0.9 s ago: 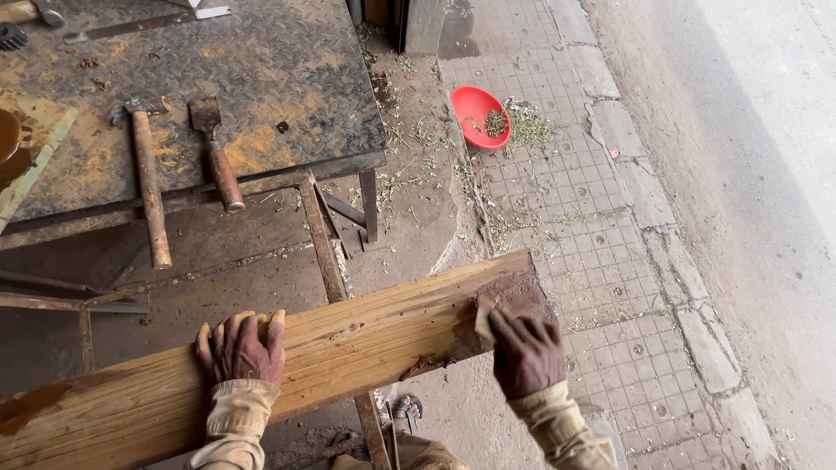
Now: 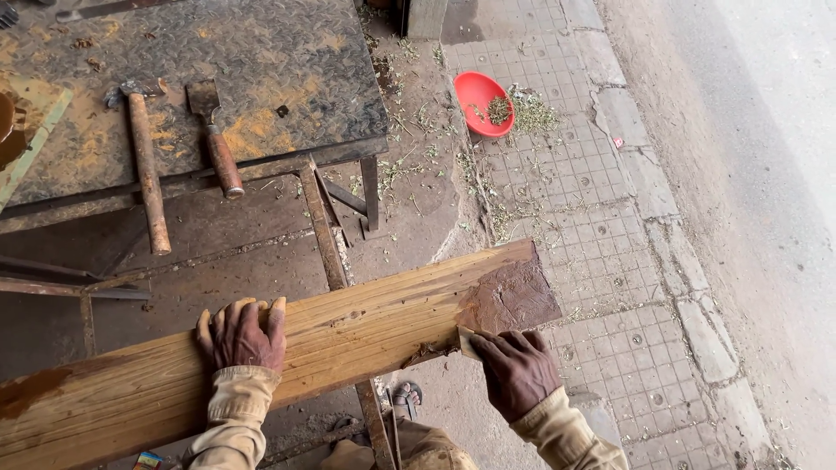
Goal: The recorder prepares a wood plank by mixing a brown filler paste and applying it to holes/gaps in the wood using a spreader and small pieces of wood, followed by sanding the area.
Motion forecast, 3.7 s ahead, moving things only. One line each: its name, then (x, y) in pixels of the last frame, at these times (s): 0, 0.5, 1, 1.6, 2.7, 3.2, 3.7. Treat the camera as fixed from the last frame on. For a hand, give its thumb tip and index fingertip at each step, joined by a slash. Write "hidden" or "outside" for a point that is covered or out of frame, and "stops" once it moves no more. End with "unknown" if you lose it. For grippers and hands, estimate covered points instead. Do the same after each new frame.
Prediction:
flat metal filler spreader: (469, 342) (462, 351) (531, 286) (550, 289) (407, 437) (458, 431) (570, 350)
left hand: (283, 305)/(263, 310) (279, 305)/(260, 312) (280, 309)/(262, 315) (282, 323)/(264, 326) unknown
right hand: (491, 348)/(478, 328) (488, 356)/(472, 339) (543, 309)/(536, 294) (577, 309)/(575, 290) (412, 440)/(410, 431) (460, 430)/(456, 428) (576, 353)/(566, 350)

